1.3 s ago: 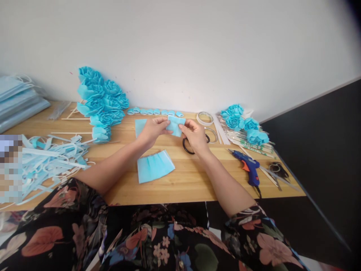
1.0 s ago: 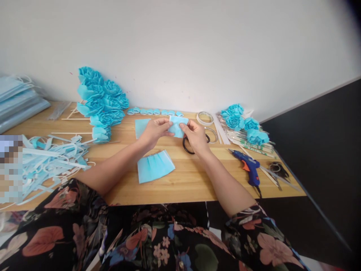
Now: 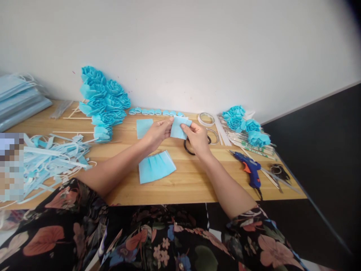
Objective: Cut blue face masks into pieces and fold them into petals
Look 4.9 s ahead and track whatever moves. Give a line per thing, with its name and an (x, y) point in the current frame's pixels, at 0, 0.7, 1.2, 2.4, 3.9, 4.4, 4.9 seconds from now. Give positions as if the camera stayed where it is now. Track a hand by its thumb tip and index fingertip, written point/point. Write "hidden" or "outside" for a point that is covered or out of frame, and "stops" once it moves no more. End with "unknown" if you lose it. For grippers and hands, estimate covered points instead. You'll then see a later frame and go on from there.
thin blue mask layer: (180, 128) (179, 124) (178, 128) (175, 146) stops
white mask layer: (171, 126) (175, 121) (178, 118) (162, 123) hidden hidden hidden
blue and white mask square: (144, 127) (144, 127) (144, 127) hidden (166, 126) (164, 126) (164, 130)
left hand: (178, 118)/(181, 127) (178, 122)/(178, 124) (175, 121)/(174, 124) (159, 119)/(156, 120) (162, 114)/(158, 102) (162, 115)/(159, 103) (166, 120)/(167, 110)
right hand: (181, 125)/(179, 126) (181, 124)/(180, 118) (184, 122)/(185, 129) (178, 127)/(176, 114) (179, 136)/(171, 130) (177, 137)/(169, 134) (172, 143)/(167, 147)

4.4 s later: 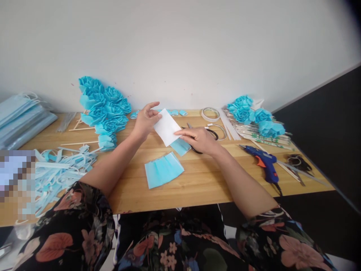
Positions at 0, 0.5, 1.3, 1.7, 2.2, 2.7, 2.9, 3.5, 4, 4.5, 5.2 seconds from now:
blue and white mask square: (167, 127) (167, 132) (179, 133) (180, 132) (182, 131) (183, 130) (183, 130) (185, 129) (180, 128) (180, 127) (182, 131)
left hand: (163, 116)/(160, 104) (168, 121)/(168, 111) (180, 128)/(181, 120) (181, 126)/(181, 120) (180, 127)/(177, 131) (180, 129)/(177, 134) (180, 129)/(178, 134) (182, 128)/(178, 130) (177, 125)/(173, 127) (178, 124)/(174, 125) (183, 132)/(177, 133)
right hand: (181, 137)/(173, 135) (177, 144)/(172, 149) (182, 128)/(181, 117) (182, 128)/(184, 128) (185, 126)/(184, 124) (187, 123)/(185, 126) (187, 123)/(186, 127) (181, 131)/(181, 121) (187, 130)/(184, 118) (184, 130)/(181, 117) (186, 124)/(185, 127)

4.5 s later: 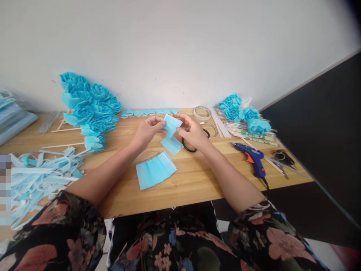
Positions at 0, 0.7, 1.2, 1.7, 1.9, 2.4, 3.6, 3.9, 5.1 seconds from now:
blue and white mask square: (171, 126) (174, 130) (175, 129) (171, 126) (168, 124) (167, 124) (161, 120) (156, 118) (149, 113)
black-handled scissors: (191, 138) (191, 138) (191, 138) (191, 138) (191, 138) (191, 138) (191, 138) (191, 138) (169, 141)
left hand: (169, 123)/(165, 124) (174, 130)/(169, 132) (171, 128)/(169, 129) (169, 123)/(164, 125) (167, 121)/(163, 123) (170, 123)/(170, 124) (164, 117)/(163, 118) (157, 114)/(155, 116) (148, 111)/(146, 111)
right hand: (176, 129)/(173, 116) (178, 123)/(177, 126) (171, 130)/(172, 123) (177, 128)/(175, 116) (176, 128)/(175, 115) (174, 129)/(172, 117) (184, 122)/(182, 115) (190, 134)/(191, 128) (173, 130)/(165, 135)

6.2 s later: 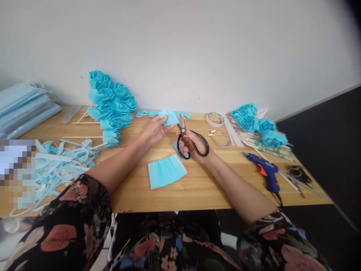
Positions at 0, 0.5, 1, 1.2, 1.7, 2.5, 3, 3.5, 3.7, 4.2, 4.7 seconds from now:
blue and white mask square: (169, 117) (170, 118) (170, 118) (170, 118) (168, 118) (173, 121) (173, 121) (172, 121) (171, 121) (172, 123) (175, 125)
left hand: (168, 116)/(170, 116) (170, 117)/(171, 117) (170, 116)/(171, 116) (170, 116)/(171, 117) (172, 117)/(171, 118) (178, 121)/(177, 121) (177, 121)/(177, 121) (176, 119)/(176, 120) (175, 117)/(176, 120) (178, 120)/(178, 123) (180, 122)/(181, 126)

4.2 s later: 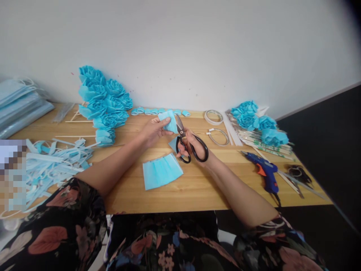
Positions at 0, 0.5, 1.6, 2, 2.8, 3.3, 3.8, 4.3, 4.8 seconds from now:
blue and white mask square: (168, 121) (171, 123) (171, 124) (170, 124) (171, 124) (171, 124) (169, 123) (169, 123) (177, 130)
black-handled scissors: (187, 140) (188, 139) (188, 140) (189, 140) (190, 139) (189, 139) (206, 130) (195, 138) (199, 141)
left hand: (174, 119)/(174, 121) (176, 121)/(177, 124) (177, 122)/(177, 124) (175, 121)/(176, 123) (177, 121)/(176, 124) (177, 122)/(177, 125) (173, 120)/(173, 122) (174, 121)/(172, 121) (183, 129)/(181, 127)
right hand: (186, 130)/(174, 128) (186, 128)/(177, 127) (189, 128)/(177, 130) (188, 128)/(175, 128) (186, 130)/(178, 133) (187, 128)/(179, 123) (214, 114)/(193, 114) (195, 139)/(194, 130) (182, 133)/(185, 136)

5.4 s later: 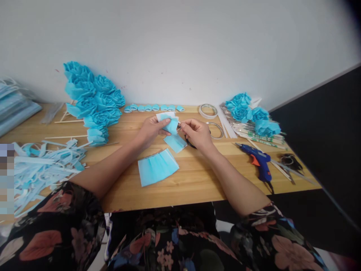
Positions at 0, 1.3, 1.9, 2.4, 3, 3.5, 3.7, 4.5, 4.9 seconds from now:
blue and white mask square: (169, 123) (157, 115) (158, 116) (163, 118) (169, 122) (169, 122) (170, 124) (173, 133) (175, 133)
left hand: (174, 120)/(173, 120) (159, 111)/(158, 112) (161, 113)/(161, 113) (166, 115)/(166, 115) (173, 121)/(172, 120) (171, 119)/(169, 121) (174, 122)/(172, 122) (176, 126)/(172, 128) (177, 128)/(173, 129)
right hand: (181, 123)/(180, 127) (209, 106)/(211, 112) (207, 114)/(208, 121) (233, 137)/(228, 124) (171, 120)/(173, 121) (177, 112)/(177, 117) (175, 118)/(175, 110) (174, 121)/(176, 123) (176, 121)/(176, 124)

